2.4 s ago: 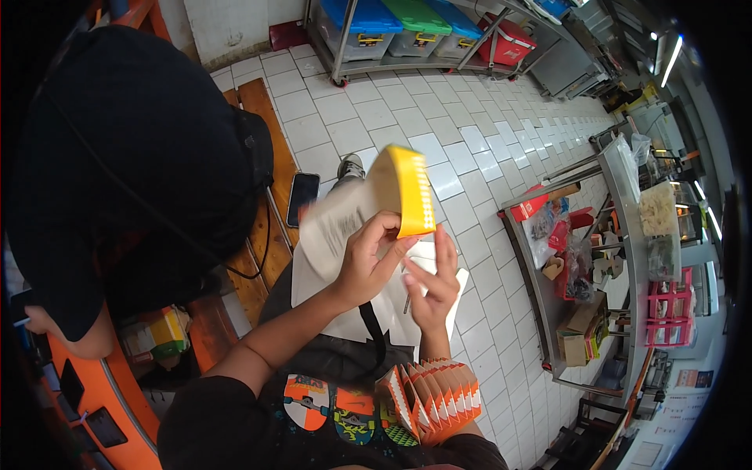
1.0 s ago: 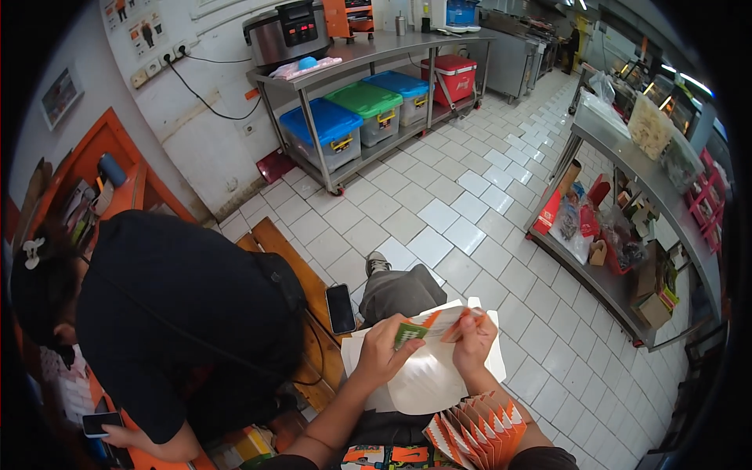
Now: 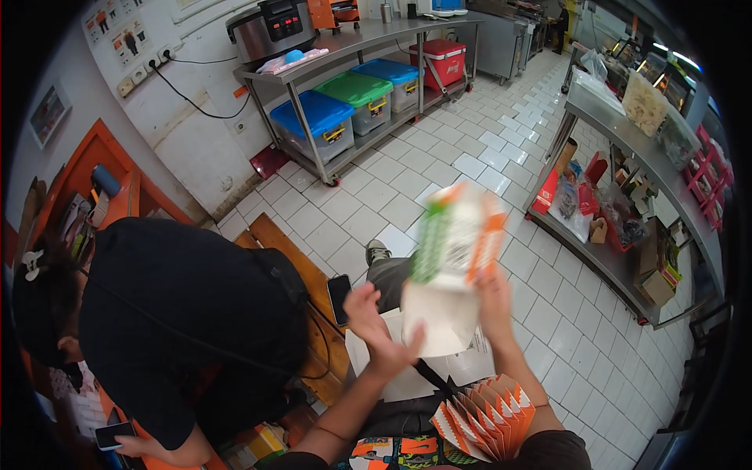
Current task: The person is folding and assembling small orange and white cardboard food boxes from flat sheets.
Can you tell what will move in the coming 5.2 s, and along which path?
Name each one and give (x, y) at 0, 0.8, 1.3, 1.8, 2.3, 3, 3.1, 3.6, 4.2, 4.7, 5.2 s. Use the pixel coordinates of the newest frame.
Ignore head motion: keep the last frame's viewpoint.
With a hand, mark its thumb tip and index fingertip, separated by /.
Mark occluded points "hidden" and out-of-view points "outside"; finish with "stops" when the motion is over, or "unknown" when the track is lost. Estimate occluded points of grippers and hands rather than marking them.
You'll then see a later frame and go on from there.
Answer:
orange, green and white cardboard food box: (452, 268) (628, 313) (433, 306) (433, 311) hidden hidden hidden hidden hidden hidden hidden
stack of nested orange and white folded boxes: (484, 417) (488, 369) (438, 302) (435, 305) (458, 339) (498, 434) (488, 435) (497, 428) stops
white cardboard box sheet with orange print and QR code: (405, 370) (405, 370) (405, 370) (405, 370) (405, 370) (405, 370) (405, 370) (414, 346) (394, 306) (379, 308) (373, 306)
left hand: (418, 331)/(380, 299) (483, 368)/(483, 357) (416, 285)/(399, 271) (440, 341)/(391, 293) (442, 407)/(421, 327) (479, 422)/(486, 418) (472, 431)/(486, 416) (395, 373)/(354, 352) (370, 359)/(331, 338) (462, 341)/(448, 336) (439, 335)/(439, 338)
right hand: (483, 271)/(470, 266) (645, 283)/(638, 265) (463, 287)/(460, 282) (457, 293)/(473, 271) (487, 344)/(485, 330) (495, 358)/(475, 338) (484, 295)/(491, 261) (484, 316)/(511, 300) (517, 286)/(518, 280) (456, 322)/(450, 307) (456, 329)/(454, 327)

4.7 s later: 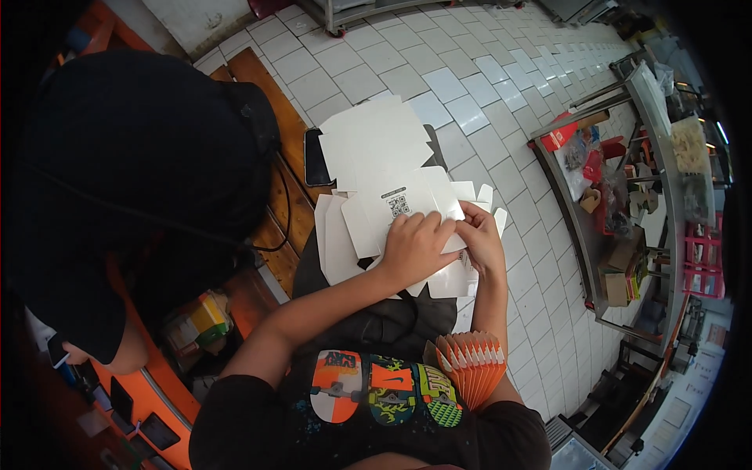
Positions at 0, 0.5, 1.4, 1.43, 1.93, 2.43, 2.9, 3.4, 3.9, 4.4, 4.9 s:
white cardboard box sheet with orange print and QR code: (390, 182) (382, 177) (352, 174) (357, 177) (358, 185) (372, 174) (360, 177) (473, 205) (412, 166) (403, 158) (409, 155)
left hand: (453, 248)/(442, 237) (429, 231)/(427, 234) (433, 229)/(431, 220) (437, 228)/(435, 219) (450, 219)/(443, 215) (416, 216)/(409, 188) (406, 203)/(412, 191) (420, 230)/(425, 227) (365, 178)/(376, 176) (453, 251)/(436, 227) (428, 220)/(420, 226)
right hand: (451, 223)/(448, 204) (450, 231)/(448, 228) (450, 230)/(447, 225) (453, 227)/(451, 223) (457, 227)/(456, 216) (440, 212)/(438, 194) (450, 224)/(455, 216) (498, 208)/(480, 191) (457, 217)/(448, 211) (458, 200)/(461, 212) (462, 209)/(458, 210)

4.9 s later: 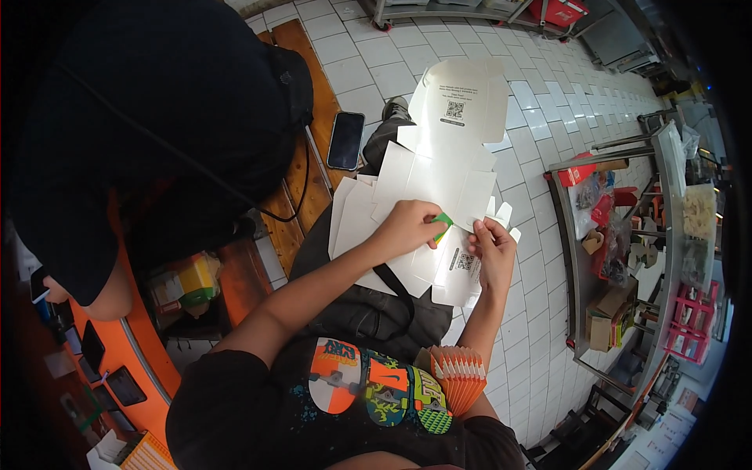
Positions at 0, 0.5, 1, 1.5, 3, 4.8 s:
white cardboard box sheet with orange print and QR code: (447, 155) (394, 156) (412, 144) (389, 152) (380, 199) (434, 174)
left hand: (444, 224)/(434, 228) (437, 231)/(443, 222) (434, 234)/(438, 220) (435, 231)/(434, 220) (454, 227)/(453, 204) (486, 215)/(477, 202)
right hand: (477, 221)/(473, 221) (450, 232)/(449, 226) (451, 234)/(453, 228) (446, 245)/(444, 228) (484, 229)/(479, 215) (481, 248)/(506, 212)

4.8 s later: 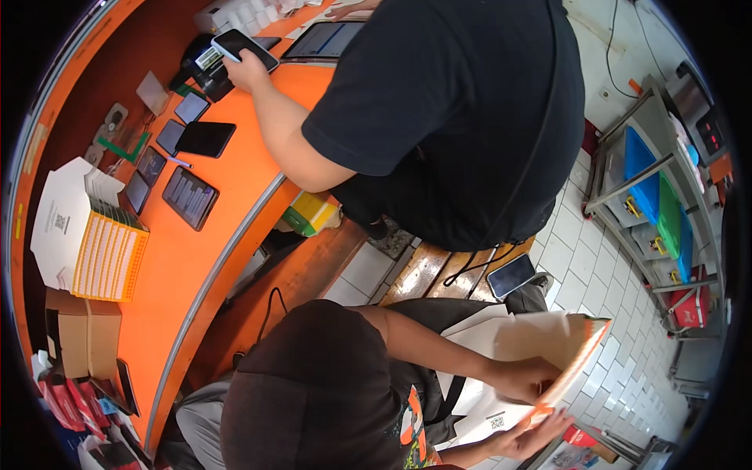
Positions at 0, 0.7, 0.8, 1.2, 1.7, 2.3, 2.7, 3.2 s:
white cardboard box sheet with orange print and QR code: (552, 358) (569, 366) (565, 365) (544, 365) (547, 363) (531, 365) (540, 374) (539, 422)
left hand: (546, 406)/(548, 395) (543, 383)/(552, 377) (537, 389)/(546, 382) (526, 411)/(540, 396) (523, 401)/(537, 397) (511, 403)/(534, 384) (510, 431)/(540, 411) (510, 469)/(522, 464)
right hand: (532, 421)/(561, 415) (543, 407)/(555, 401) (543, 412)/(555, 410) (531, 409)/(540, 413) (514, 418)/(527, 421) (516, 411)/(530, 416) (515, 408)/(528, 408) (551, 436)/(568, 439)

